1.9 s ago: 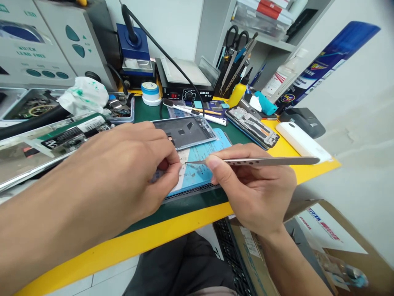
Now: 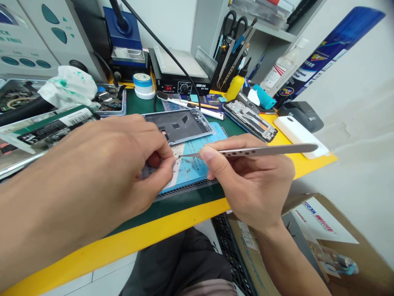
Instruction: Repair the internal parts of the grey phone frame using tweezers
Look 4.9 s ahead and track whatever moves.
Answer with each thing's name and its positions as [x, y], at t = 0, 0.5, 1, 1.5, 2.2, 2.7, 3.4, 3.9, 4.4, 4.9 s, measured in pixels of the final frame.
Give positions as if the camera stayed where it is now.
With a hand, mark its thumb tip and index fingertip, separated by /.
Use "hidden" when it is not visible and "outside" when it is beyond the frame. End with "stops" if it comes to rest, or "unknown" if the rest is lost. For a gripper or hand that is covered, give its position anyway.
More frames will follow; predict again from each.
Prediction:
metal tweezers: [250, 152] [251, 152] [250, 153] [249, 150] [248, 146] [254, 141] [251, 141] [244, 147] [238, 149] [237, 148]
left hand: [174, 156]/[161, 163] [174, 156]/[161, 164] [172, 157]/[163, 164] [171, 155]/[166, 163] [173, 156]/[163, 166] [171, 155]/[164, 166] [170, 158]/[163, 171] [160, 160]/[159, 170] [163, 157]/[159, 168] [163, 158]/[160, 168]
right hand: [204, 147]/[205, 159] [206, 148]/[206, 161] [204, 149]/[206, 161] [204, 147]/[207, 164] [204, 143]/[207, 158] [213, 138]/[214, 147] [211, 137]/[211, 155] [204, 144]/[202, 157] [200, 147]/[200, 161] [199, 148]/[199, 162]

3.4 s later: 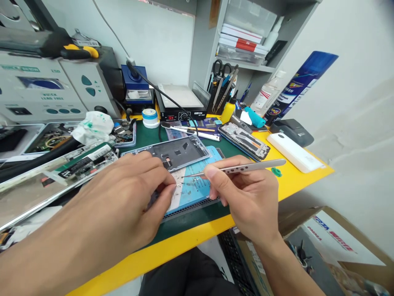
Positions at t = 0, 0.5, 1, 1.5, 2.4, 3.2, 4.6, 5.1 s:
metal tweezers: [236, 169] [231, 173] [228, 174] stops
left hand: [174, 183]/[168, 194] [166, 186]/[165, 193] [168, 183]/[165, 192] [168, 184]/[165, 192] [173, 184]/[166, 192] stops
right hand: [205, 166]/[206, 180] [200, 171]/[200, 182] [198, 174]/[198, 185] [197, 174]/[197, 186] [197, 174]/[198, 189] [196, 175]/[202, 197] [198, 176]/[198, 187] [197, 175]/[198, 185]

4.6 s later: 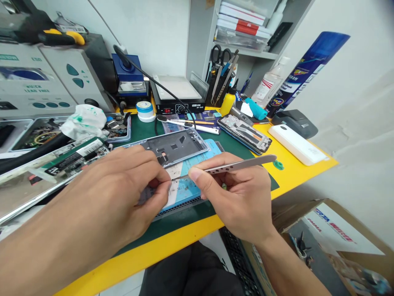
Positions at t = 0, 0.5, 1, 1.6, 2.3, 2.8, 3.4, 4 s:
left hand: [167, 177]/[163, 187] [168, 180]/[166, 185] [163, 180]/[165, 186] [164, 178]/[166, 186] [164, 182]/[168, 189] [165, 187]/[172, 189] [160, 193]/[170, 191] [155, 190]/[172, 188]
right hand: [194, 170]/[194, 182] [194, 169]/[194, 180] [194, 168]/[202, 192] [196, 170]/[197, 186] stops

